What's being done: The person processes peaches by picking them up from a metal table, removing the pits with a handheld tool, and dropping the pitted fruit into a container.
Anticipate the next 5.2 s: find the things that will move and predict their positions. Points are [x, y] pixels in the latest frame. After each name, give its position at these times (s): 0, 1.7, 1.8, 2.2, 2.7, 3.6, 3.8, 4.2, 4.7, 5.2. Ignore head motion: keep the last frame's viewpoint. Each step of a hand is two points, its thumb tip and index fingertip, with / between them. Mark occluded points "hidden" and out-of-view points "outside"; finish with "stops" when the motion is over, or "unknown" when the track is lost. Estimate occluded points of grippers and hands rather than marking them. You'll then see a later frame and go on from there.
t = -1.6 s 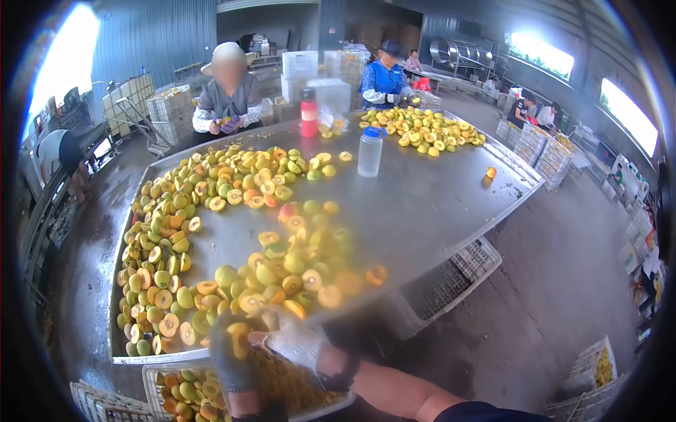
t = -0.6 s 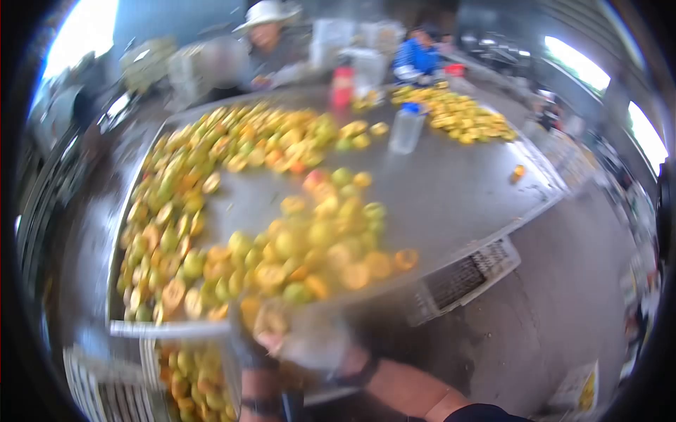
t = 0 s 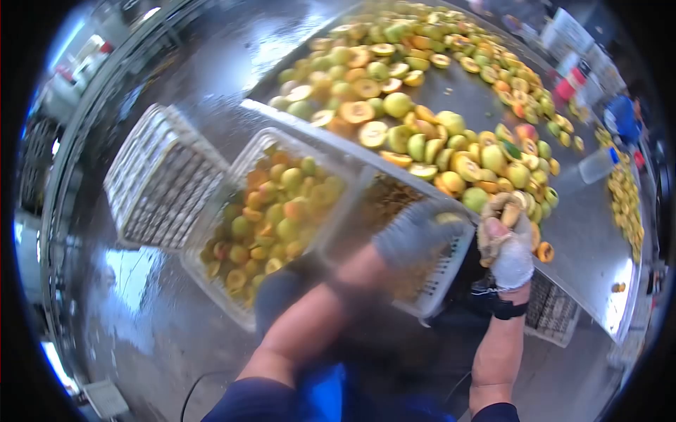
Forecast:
pitting tool: [509, 215] hidden hidden hidden hidden [456, 195] [475, 194] [486, 201] hidden hidden
yellow peach half: [449, 220] hidden hidden hidden hidden [420, 165] [447, 172] [474, 185] [475, 184] [458, 195]

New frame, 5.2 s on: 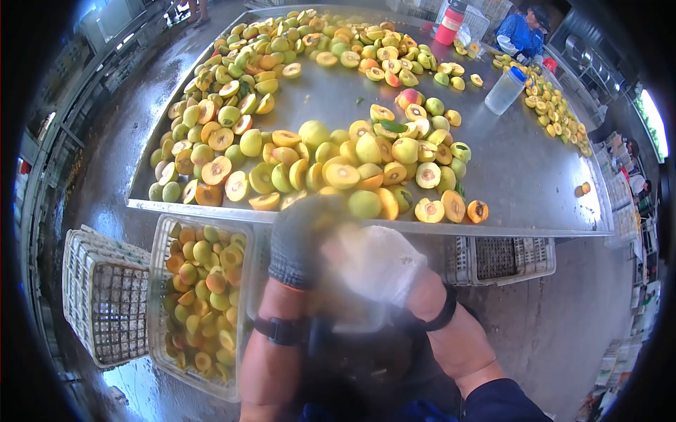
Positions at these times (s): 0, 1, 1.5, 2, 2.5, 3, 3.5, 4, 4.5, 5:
pitting tool: hidden hidden hidden hidden [336, 276] [348, 189] [323, 170] [331, 203] [348, 203] [346, 224]
yellow peach half: [325, 222] [328, 237] [326, 224] [322, 225] [301, 229] hidden hidden hidden hidden hidden
yellow peach half: [341, 175] [341, 175] [341, 175] [341, 175] [341, 175] [341, 175] [323, 164] [309, 215] [306, 222] [318, 215]
left hand: [332, 224]/[333, 201] [339, 225]/[338, 224] [316, 202]/[337, 202] [309, 213]/[318, 220] [268, 196]/[308, 197] [222, 235]/[209, 220] [241, 232]/[235, 221] [274, 218]/[277, 194] [296, 208]/[302, 194] [306, 204]/[313, 184]
right hand: [329, 249]/[341, 246] [335, 249]/[333, 265] [341, 235]/[342, 260] [322, 260]/[327, 262] [340, 289]/[327, 281] [342, 212]/[356, 189] [316, 197]/[333, 171] [320, 210]/[316, 217] [329, 229]/[340, 209] [332, 242]/[342, 232]

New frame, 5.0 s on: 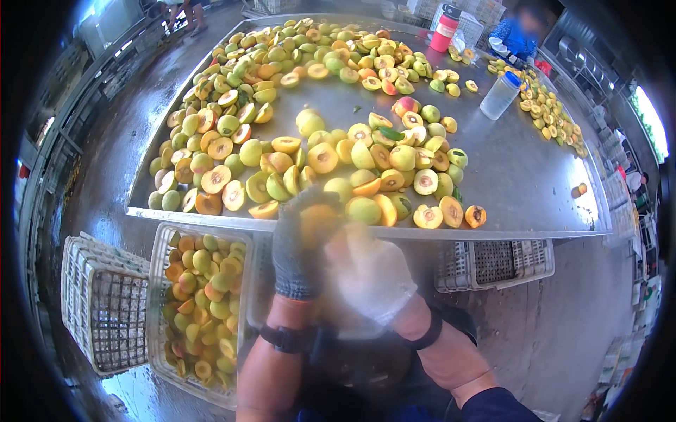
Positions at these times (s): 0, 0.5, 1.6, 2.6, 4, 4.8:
pitting tool: [346, 231] [332, 239] hidden [305, 281] [310, 196] [369, 215]
yellow peach half: [319, 223] [322, 221] [319, 234] [283, 227] hidden hidden
yellow peach half: [322, 158] [322, 158] [322, 158] [322, 158] [306, 228] [325, 221]
left hand: [307, 212]/[314, 192] [295, 211]/[313, 198] [297, 211]/[320, 213] [281, 215]/[274, 198] [271, 225]/[274, 201] [342, 221]/[321, 184]
right hand: [333, 248]/[343, 239] [321, 247]/[333, 247] [322, 258]/[327, 263] [316, 297]/[304, 267] [285, 215]/[299, 197] [368, 226]/[351, 227]

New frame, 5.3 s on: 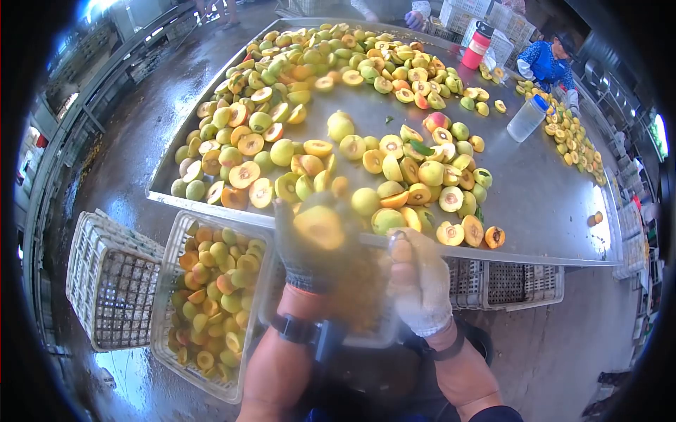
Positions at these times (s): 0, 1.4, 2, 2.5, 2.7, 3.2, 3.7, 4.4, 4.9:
pitting tool: [399, 244] [364, 241] hidden hidden hidden hidden hidden hidden hidden
yellow peach half: [319, 227] [338, 231] [337, 241] [341, 238] [334, 237] [340, 240] [353, 267] [368, 257] [383, 265]
left hand: [326, 205]/[328, 191] [346, 220]/[342, 202] [354, 235]/[345, 223] [355, 231]/[342, 213] [350, 229]/[338, 210] [354, 233]/[348, 220] [366, 281]/[373, 249] [364, 256]/[373, 243] [392, 261]/[393, 253]
right hand: [390, 260]/[395, 237] [351, 255]/[360, 246] [345, 266]/[359, 257] [351, 255]/[364, 248] [348, 258]/[361, 251] [343, 269]/[352, 262] [359, 288]/[366, 281] [368, 282]/[368, 282] [386, 278]/[380, 297]

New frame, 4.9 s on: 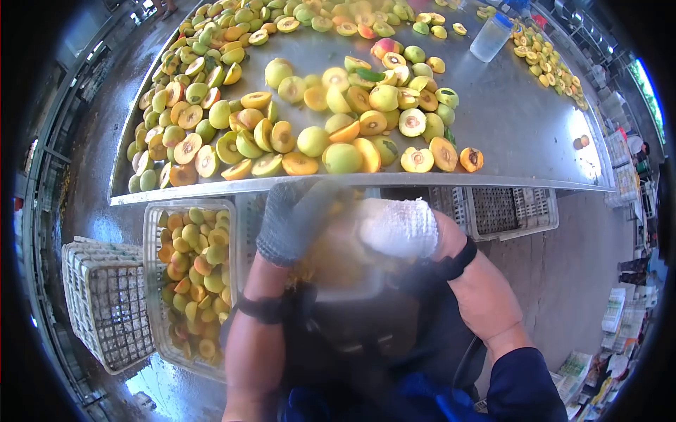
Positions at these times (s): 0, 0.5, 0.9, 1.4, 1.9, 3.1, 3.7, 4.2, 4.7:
pitting tool: hidden hidden hidden [316, 211] [329, 223] [227, 190] [297, 184] [330, 183] [323, 188]
yellow peach half: [337, 207] [324, 196] [320, 186] [291, 184] [240, 212] hidden hidden hidden hidden
orange peach half: hidden hidden hidden hidden hidden [216, 194] [262, 179] [286, 180] [292, 173]
left hand: [340, 200]/[343, 190] [320, 186]/[323, 185] [323, 184]/[318, 169] [274, 169]/[291, 156] [225, 198]/[221, 174] [203, 193]/[204, 168] [274, 171]/[258, 143] [289, 162]/[288, 140] [280, 156]/[289, 134]
right hand: [334, 220]/[337, 244] [322, 228]/[329, 225] [328, 211]/[338, 226] [312, 231]/[314, 218] [324, 246]/[322, 209] [213, 213]/[221, 170] [299, 194]/[296, 197] [328, 195]/[325, 183] [317, 210]/[326, 184]

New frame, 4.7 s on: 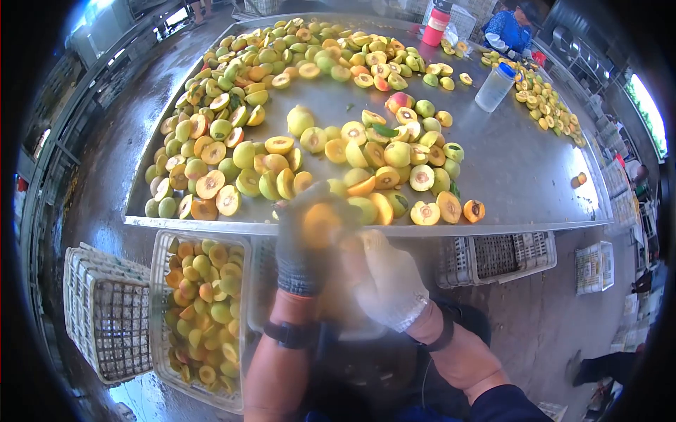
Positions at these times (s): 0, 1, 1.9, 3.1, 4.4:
orange peach half: [321, 225] [323, 231] [342, 227] [339, 233] [359, 239]
left hand: [314, 211]/[318, 188] [320, 216]/[325, 210] [345, 217]/[348, 205] [344, 231]/[348, 218] [376, 239]/[358, 229]
right hand: [343, 259]/[352, 238] [332, 264]/[343, 259] [353, 251]/[356, 250] [346, 257]/[351, 259] [364, 259]/[355, 275]

